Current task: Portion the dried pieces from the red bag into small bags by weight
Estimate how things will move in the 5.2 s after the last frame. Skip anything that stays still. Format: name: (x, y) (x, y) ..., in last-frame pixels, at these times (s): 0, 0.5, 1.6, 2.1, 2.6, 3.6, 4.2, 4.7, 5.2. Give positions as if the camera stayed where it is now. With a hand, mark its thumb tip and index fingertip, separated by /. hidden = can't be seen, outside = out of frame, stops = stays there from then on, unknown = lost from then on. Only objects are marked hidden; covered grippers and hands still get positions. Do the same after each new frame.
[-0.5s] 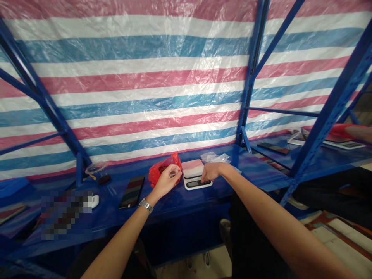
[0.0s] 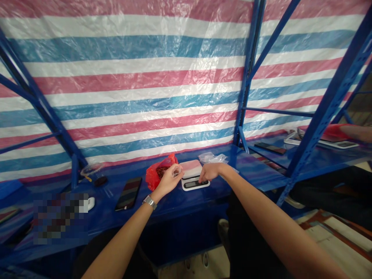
small clear zip bag of dried pieces: (176, 172) (176, 172) (171, 174) (168, 174) (168, 174) (191, 169) stops
left hand: (185, 172)/(183, 170) (184, 172)/(183, 171) (171, 162)/(170, 161) (171, 163)/(171, 159) (171, 165)/(170, 160) (175, 170)/(175, 165) (174, 178)/(178, 178) (168, 176)/(174, 177) (168, 173)/(174, 175)

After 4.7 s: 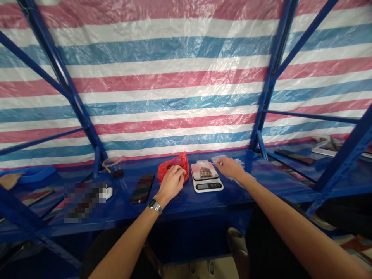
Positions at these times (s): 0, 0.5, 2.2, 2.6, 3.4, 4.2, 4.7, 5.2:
small clear zip bag of dried pieces: (205, 171) (205, 171) (162, 168) (165, 168) (165, 166) (168, 163) (203, 172) (202, 171)
left hand: (182, 175)/(187, 176) (181, 172)/(187, 175) (166, 172)/(164, 172) (165, 170)/(165, 169) (169, 166)/(166, 169) (172, 169)/(168, 157) (179, 175)/(177, 160) (175, 174)/(179, 168)
right hand: (217, 163)/(216, 166) (205, 159)/(203, 152) (176, 170)/(172, 170) (176, 164)/(171, 163) (168, 161)/(162, 161) (175, 160)/(174, 163) (210, 163)/(209, 162) (217, 165)/(214, 165)

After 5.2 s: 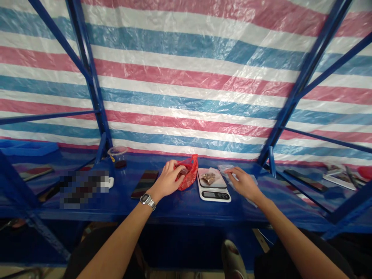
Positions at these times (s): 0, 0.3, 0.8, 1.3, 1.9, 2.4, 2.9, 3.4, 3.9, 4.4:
small clear zip bag of dried pieces: (209, 177) (209, 177) (209, 177) (200, 179) (197, 176) (198, 178) (194, 181) (210, 156) (207, 166) (207, 166)
left hand: (183, 176)/(188, 171) (184, 176)/(190, 172) (190, 178)/(196, 177) (195, 174)/(195, 169) (194, 170)/(194, 170) (196, 171)/(196, 171) (194, 172)/(195, 174) (184, 166)/(187, 164) (185, 172)/(191, 169) (188, 173)/(193, 170)
right hand: (228, 174)/(224, 174) (224, 166)/(220, 167) (218, 171)/(218, 172) (203, 172)/(202, 172) (201, 166)/(200, 160) (198, 169)/(198, 161) (192, 175)/(191, 166) (216, 151)/(214, 149) (225, 170)/(219, 166) (226, 161)/(223, 163)

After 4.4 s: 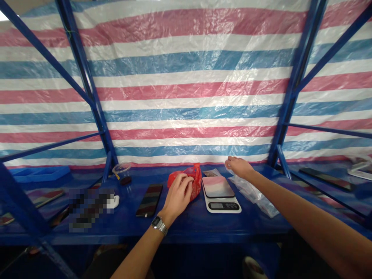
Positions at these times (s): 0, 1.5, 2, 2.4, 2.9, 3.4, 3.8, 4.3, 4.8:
left hand: (190, 184)/(195, 180) (185, 193)/(177, 186) (180, 190)/(177, 183) unknown
right hand: (231, 166)/(228, 169) (191, 181)/(187, 181) (194, 187)/(187, 186) (189, 189)/(181, 187) (186, 179)/(183, 175) (182, 183)/(173, 184) (181, 177)/(171, 176) (190, 186)/(181, 185) (186, 185)/(182, 181)

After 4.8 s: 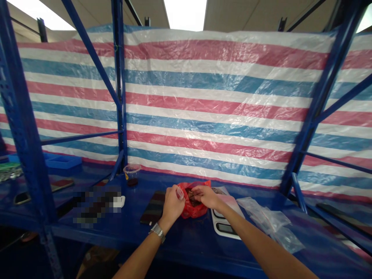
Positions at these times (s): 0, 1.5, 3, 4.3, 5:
red plastic bag of dried pieces: (194, 200) (194, 200) (194, 200) (200, 204) (204, 204)
left hand: (181, 198)/(182, 195) (183, 198)/(182, 199) (187, 198)/(185, 199) (186, 200)/(183, 197) (189, 200)/(185, 199)
right hand: (194, 198)/(190, 193) (201, 196)/(193, 194) (203, 200)/(195, 195) (201, 201)/(191, 196) (201, 205)/(190, 200)

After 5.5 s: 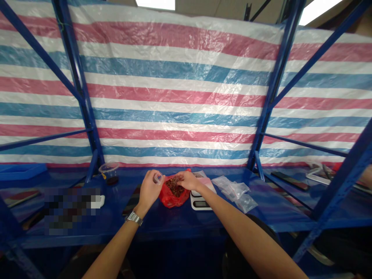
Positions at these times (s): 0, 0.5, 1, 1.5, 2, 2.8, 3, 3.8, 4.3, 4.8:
small clear zip bag: (158, 178) (170, 180) (172, 177) (171, 177) (166, 180) (164, 186) (164, 186) (165, 185) stops
left hand: (164, 176)/(161, 179) (176, 181)/(172, 185) (178, 179)/(175, 179) (177, 177)/(176, 174) (169, 180)/(167, 183) (169, 189)/(167, 188) (167, 186)/(165, 188) (171, 185)/(168, 184) stops
right hand: (179, 184)/(172, 181) (179, 179)/(172, 176) (179, 177)/(170, 173) (178, 176)/(168, 172) (185, 185)/(179, 185) (180, 190)/(171, 186) (180, 185)/(173, 181) (173, 182)/(166, 182) (175, 183)/(167, 179) (179, 181)/(174, 176)

